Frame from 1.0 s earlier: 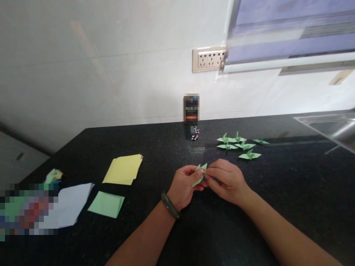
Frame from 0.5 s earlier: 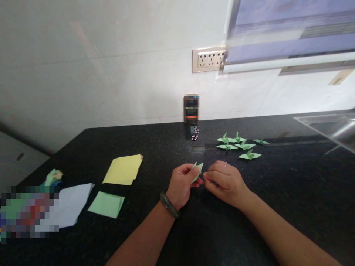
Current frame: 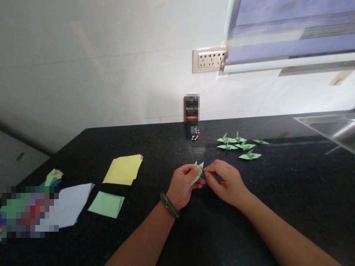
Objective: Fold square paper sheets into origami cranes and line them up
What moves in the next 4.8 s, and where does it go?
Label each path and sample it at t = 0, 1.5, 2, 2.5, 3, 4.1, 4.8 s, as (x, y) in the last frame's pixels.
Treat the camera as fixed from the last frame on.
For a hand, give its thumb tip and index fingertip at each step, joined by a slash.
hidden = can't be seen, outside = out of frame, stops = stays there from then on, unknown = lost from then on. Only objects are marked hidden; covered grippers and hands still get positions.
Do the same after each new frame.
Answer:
green origami crane: (197, 172) (203, 174) (201, 168) (201, 167) (202, 164) stops
left hand: (201, 167)/(202, 169) (203, 170)/(200, 179) (197, 165)/(200, 172) (196, 165)/(200, 173) (193, 163)/(193, 171) (190, 160)/(189, 171) (194, 162)/(192, 170)
right hand: (207, 173)/(205, 176) (204, 174)/(206, 180) (205, 167)/(208, 175) (206, 166)/(211, 176) (210, 162)/(215, 171) (211, 159)/(217, 168) (212, 156)/(220, 165)

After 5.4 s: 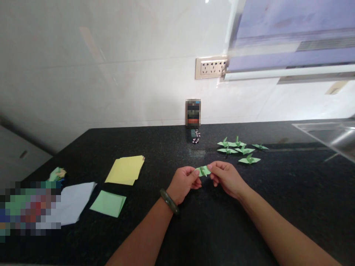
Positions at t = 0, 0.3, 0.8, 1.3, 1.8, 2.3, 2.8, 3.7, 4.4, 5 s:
green origami crane: (204, 171) (202, 175) (202, 175) (203, 177) (205, 179) (205, 173) (205, 170) (205, 173) (204, 177) (203, 177)
left hand: (202, 170)/(201, 177) (205, 173)/(202, 176) (205, 173)/(202, 176) (206, 176)/(203, 178) (207, 176)/(206, 182) (201, 171)/(202, 178) (198, 169)/(198, 174) (201, 170)/(205, 178) (204, 175)/(205, 180) (199, 165)/(200, 173)
right hand: (207, 165)/(210, 172) (203, 173)/(207, 178) (203, 173)/(207, 178) (203, 175)/(206, 179) (204, 177)/(207, 181) (207, 172)/(207, 176) (209, 169)/(211, 173) (207, 170)/(211, 176) (204, 175)/(203, 172) (205, 172)/(206, 176)

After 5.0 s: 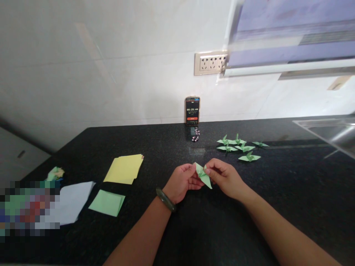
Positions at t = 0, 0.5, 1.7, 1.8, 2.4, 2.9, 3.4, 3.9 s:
green origami crane: (202, 175) (203, 175) (202, 172) (203, 172) (203, 169) (206, 169) (207, 170) (209, 171)
left hand: (198, 164)/(199, 171) (205, 172)/(204, 170) (204, 173)/(202, 171) (204, 174)/(202, 171) (206, 176)/(202, 176) (206, 174)/(205, 181) (207, 176)/(206, 182) (209, 178)/(208, 181)
right hand: (205, 170)/(205, 174) (205, 170)/(206, 172) (206, 170)/(210, 175) (205, 170)/(206, 166) (205, 168)/(209, 172) (207, 164)/(212, 172) (209, 166)/(215, 172) (210, 168)/(215, 172)

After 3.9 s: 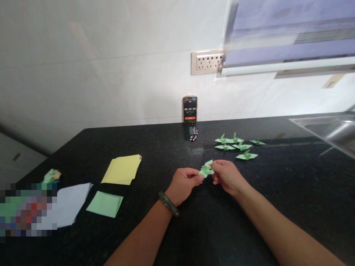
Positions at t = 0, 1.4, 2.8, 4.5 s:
green origami crane: (206, 170) (209, 191) (207, 166) hidden
left hand: (207, 177)/(206, 180) (207, 174)/(206, 184) (198, 168)/(197, 171) unknown
right hand: (208, 167)/(213, 171) (205, 180)/(210, 183) (213, 162)/(221, 169) (264, 139)/(261, 144)

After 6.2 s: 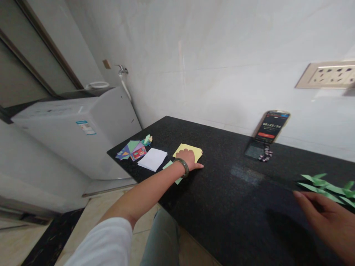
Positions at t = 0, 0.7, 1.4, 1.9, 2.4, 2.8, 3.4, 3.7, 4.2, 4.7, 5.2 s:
yellow square paper sheet: (189, 152) (190, 155) (190, 154) (190, 154) (269, 168) (291, 192) (277, 192) (275, 191) (274, 193) (273, 200) (275, 203)
left hand: (203, 165)/(191, 155) (188, 168)/(187, 161) (191, 166)/(189, 158) (188, 158)/(186, 160) (249, 164)/(255, 169) (271, 185)/(276, 189) (264, 184)/(274, 186) (265, 182)/(275, 184) (284, 197)/(289, 201) (288, 208)/(285, 216) (289, 210)/(282, 217)
right hand: (294, 196)/(297, 199) (296, 196)/(299, 198) (296, 196)/(300, 199) (297, 195)/(301, 198) (315, 188)/(300, 194) (299, 196)/(295, 200) (291, 191)/(290, 199) (284, 192)/(293, 206) (269, 204)/(274, 211) (284, 197)/(284, 191) (280, 194)/(280, 202)

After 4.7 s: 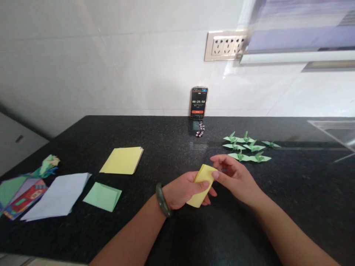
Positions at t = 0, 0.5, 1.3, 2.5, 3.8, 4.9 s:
yellow square paper sheet: (201, 185) (205, 185) (209, 178) (210, 178) (211, 181) (207, 176)
left hand: (215, 183)/(215, 188) (216, 183)/(214, 188) (212, 177)/(212, 186) (212, 176)/(214, 186) (210, 177)/(212, 182) (207, 171)/(209, 174)
right hand: (211, 172)/(212, 164) (209, 170)/(211, 176) (214, 164)/(216, 170) (214, 165)/(217, 171) (213, 166)/(217, 172) (204, 176)/(200, 173)

